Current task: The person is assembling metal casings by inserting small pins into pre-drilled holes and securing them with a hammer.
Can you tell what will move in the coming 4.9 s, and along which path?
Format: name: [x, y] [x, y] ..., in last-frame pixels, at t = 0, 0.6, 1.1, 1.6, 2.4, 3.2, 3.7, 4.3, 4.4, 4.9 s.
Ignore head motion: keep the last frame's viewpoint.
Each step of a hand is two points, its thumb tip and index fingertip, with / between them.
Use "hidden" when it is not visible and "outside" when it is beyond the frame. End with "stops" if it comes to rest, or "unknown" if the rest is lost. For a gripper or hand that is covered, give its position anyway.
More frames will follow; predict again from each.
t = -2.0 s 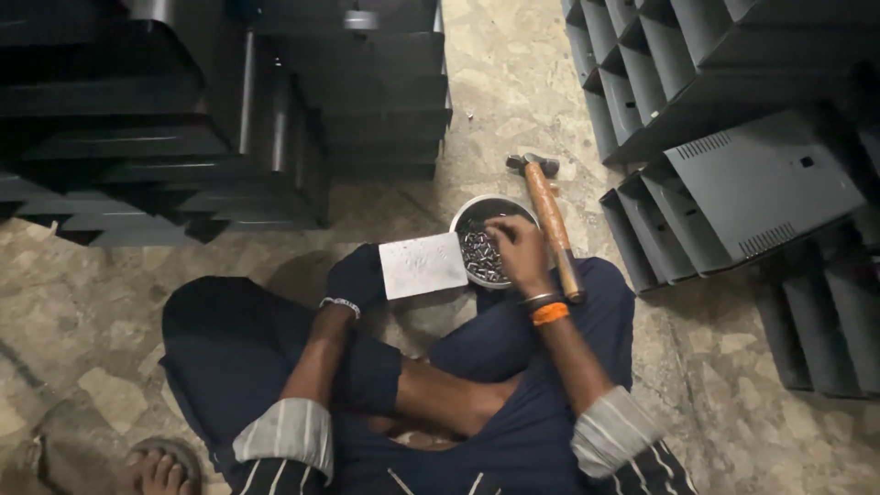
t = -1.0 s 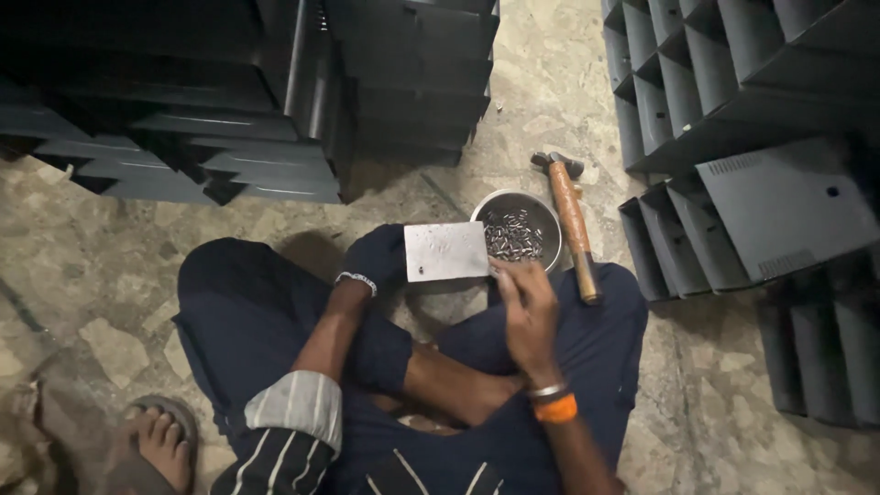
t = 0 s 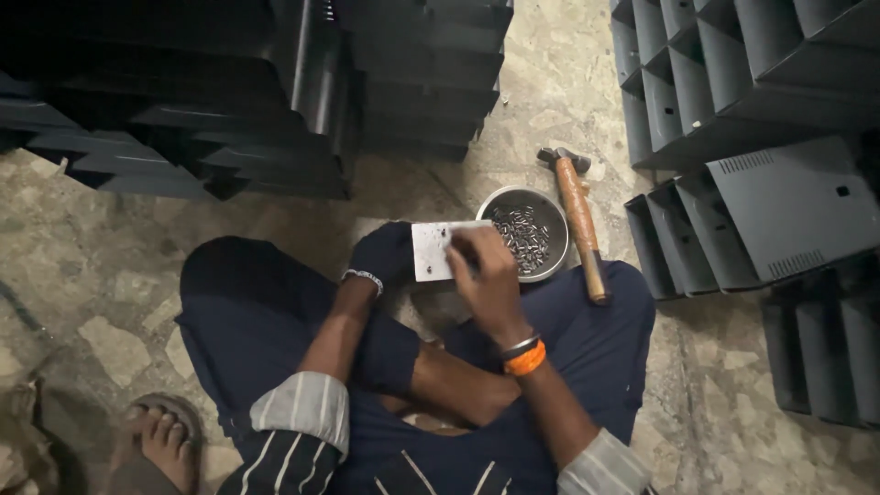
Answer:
gray vented metal casing: [796, 209] [796, 209] [796, 209] [778, 211] outside [851, 196] [685, 181] [459, 182] [451, 186] [448, 197]
left hand: [419, 246]/[414, 235] [421, 251]/[416, 236] [455, 219]/[456, 204] [495, 168]/[506, 144] [765, 257]/[799, 207] [771, 232]/[732, 192] [589, 182]/[573, 195] [400, 222]/[405, 214] [397, 227]/[396, 212] [398, 235]/[397, 206]
right hand: [449, 250]/[454, 231] [432, 279]/[441, 270] [714, 225]/[753, 205] [721, 236]/[748, 214] outside [783, 297]/[801, 270] [740, 275]/[706, 253] [522, 259]/[527, 210] [508, 266]/[518, 213] [495, 275]/[511, 225]

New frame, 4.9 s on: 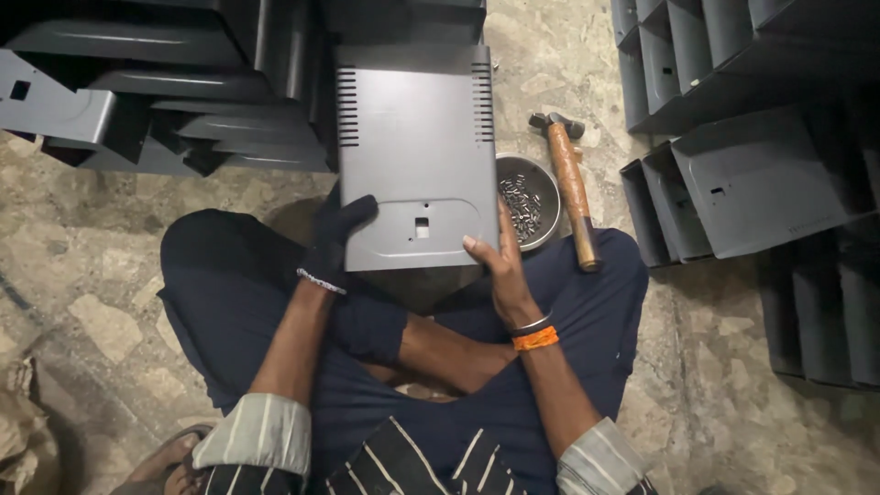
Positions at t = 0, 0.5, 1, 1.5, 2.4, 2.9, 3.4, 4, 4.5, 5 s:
wooden-handled hammer: [569, 182] [569, 182] [569, 182] [569, 182] [569, 182] [569, 182] [569, 182] [573, 185] [576, 258] [594, 229]
right hand: [470, 243]/[489, 190] [471, 243]/[490, 192] [472, 233]/[488, 193] [472, 230]/[482, 189] [473, 226]/[490, 180] [476, 230]/[493, 184] [477, 229]/[489, 182] [560, 182]/[573, 181] [542, 269]/[553, 264] [507, 296]/[524, 272]

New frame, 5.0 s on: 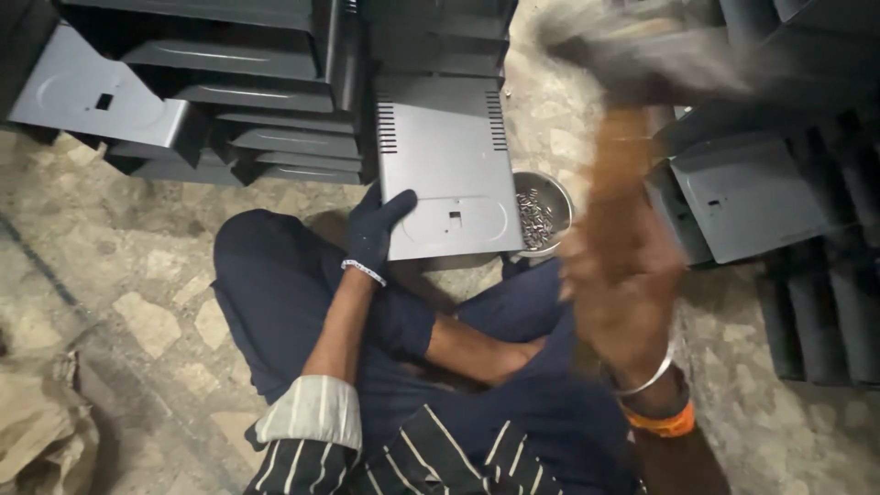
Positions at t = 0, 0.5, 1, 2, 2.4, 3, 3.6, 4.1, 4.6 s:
wooden-handled hammer: [619, 186] [625, 198] [599, 197] [577, 212] [573, 186] [578, 200] stops
gray vented metal casing: [445, 169] [444, 171] [442, 172] [438, 175] [433, 195] outside outside outside outside
left hand: [410, 196]/[403, 177] [406, 197]/[399, 176] [405, 196]/[398, 175] [403, 201]/[399, 175] [386, 220]/[398, 207] outside outside [441, 4]/outside [397, 205]/[391, 186]
right hand: [543, 253]/[555, 237] [536, 260]/[543, 246] [532, 257]/[534, 257] [562, 199]/[563, 213] [568, 190]/[579, 179] outside outside outside [507, 238]/[521, 208]

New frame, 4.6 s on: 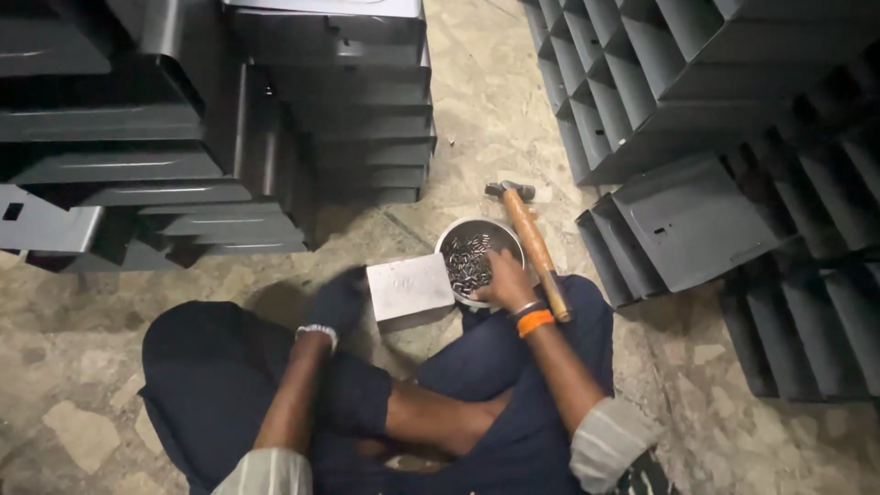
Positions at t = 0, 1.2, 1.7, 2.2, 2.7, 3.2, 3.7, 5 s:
gray vented metal casing: [694, 223] [694, 223] [694, 223] [694, 223] [694, 223] [694, 223] [694, 223] [627, 141]
rectangular steel block: [410, 287] [412, 284] [414, 292] [423, 291] [410, 288] [411, 294] [411, 286] [426, 311]
small metal pin: hidden [478, 246] [399, 308] [392, 314] stops
small metal pin: hidden hidden hidden [437, 309] [409, 264] [400, 276] stops
left hand: [357, 271]/[350, 252] [389, 314]/[379, 274] [398, 326]/[386, 277] [379, 312]/[379, 277] [379, 311]/[376, 270] [394, 326]/[392, 285] [389, 305]/[379, 276] [557, 241]/[553, 229]
right hand: [476, 290]/[486, 257] [482, 249]/[488, 249] [399, 319]/[395, 313] [427, 311]/[427, 305] [407, 280]/[403, 250] [420, 335]/[436, 262] [505, 289]/[505, 244] [794, 272]/[774, 225]

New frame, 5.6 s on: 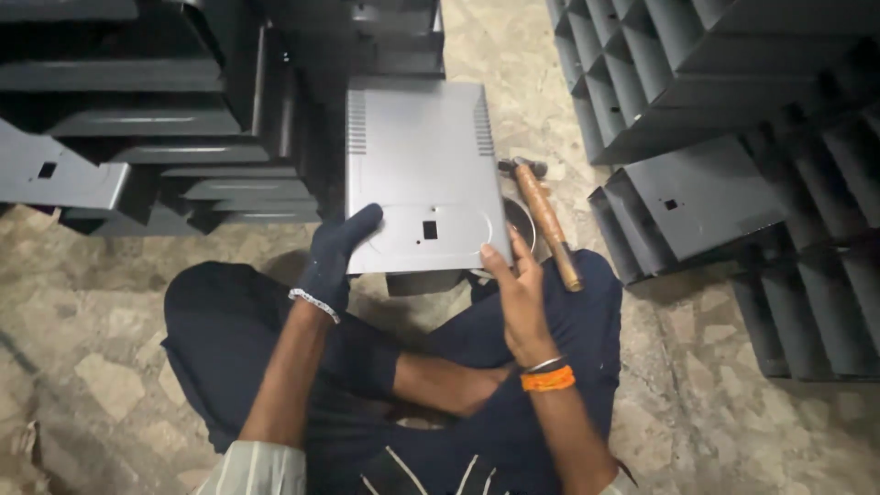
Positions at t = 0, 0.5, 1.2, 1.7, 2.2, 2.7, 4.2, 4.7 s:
wooden-handled hammer: [543, 216] [543, 216] [543, 216] [543, 216] [543, 216] [543, 216] [586, 205] [553, 225]
gray vented metal casing: [424, 177] [405, 196] [406, 195] [406, 195] [406, 196] [409, 197] stops
left hand: [373, 213]/[381, 206] [360, 242]/[359, 214] [360, 239]/[362, 212] [361, 239]/[363, 215] [364, 239]/[362, 213] stops
right hand: [485, 251]/[491, 222] [453, 267]/[473, 230] [454, 263]/[472, 226] [456, 262]/[474, 227] [457, 260]/[474, 225] [460, 260]/[476, 227] [495, 279]/[499, 275] [486, 293]/[496, 281]

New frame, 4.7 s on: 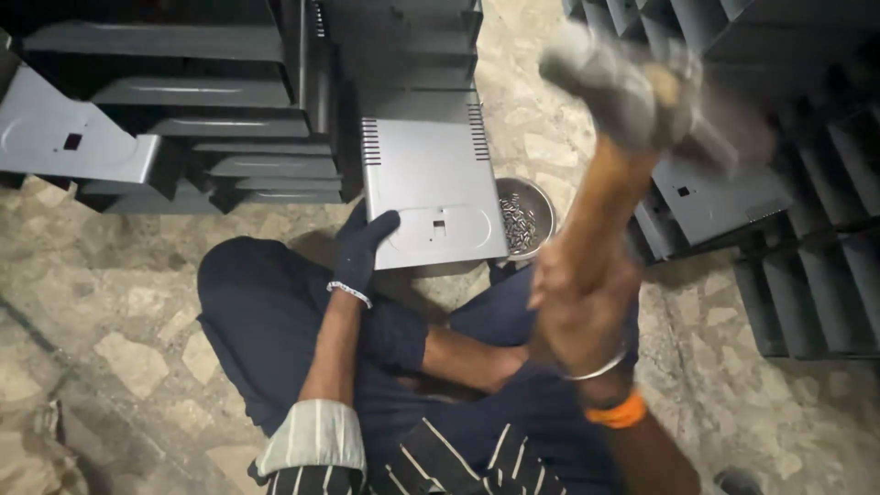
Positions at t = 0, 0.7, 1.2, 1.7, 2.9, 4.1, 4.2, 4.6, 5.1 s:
wooden-handled hammer: [608, 199] [502, 276] [501, 276] [562, 173] [552, 197] stops
gray vented metal casing: [432, 180] [431, 184] [430, 178] [432, 187] outside hidden hidden hidden hidden
left hand: [391, 217]/[383, 195] [396, 218]/[386, 196] [396, 217]/[385, 192] [386, 221]/[385, 195] outside [404, 212]/[403, 195] [402, 212]/[401, 197] [402, 216]/[400, 202] [402, 218]/[400, 209]
right hand: [533, 268]/[538, 256] [489, 276]/[500, 274] [496, 273]/[504, 275] [550, 177]/[559, 168] outside [486, 221]/[491, 199] [498, 215]/[506, 193] [494, 238]/[511, 193] [483, 226]/[499, 198]

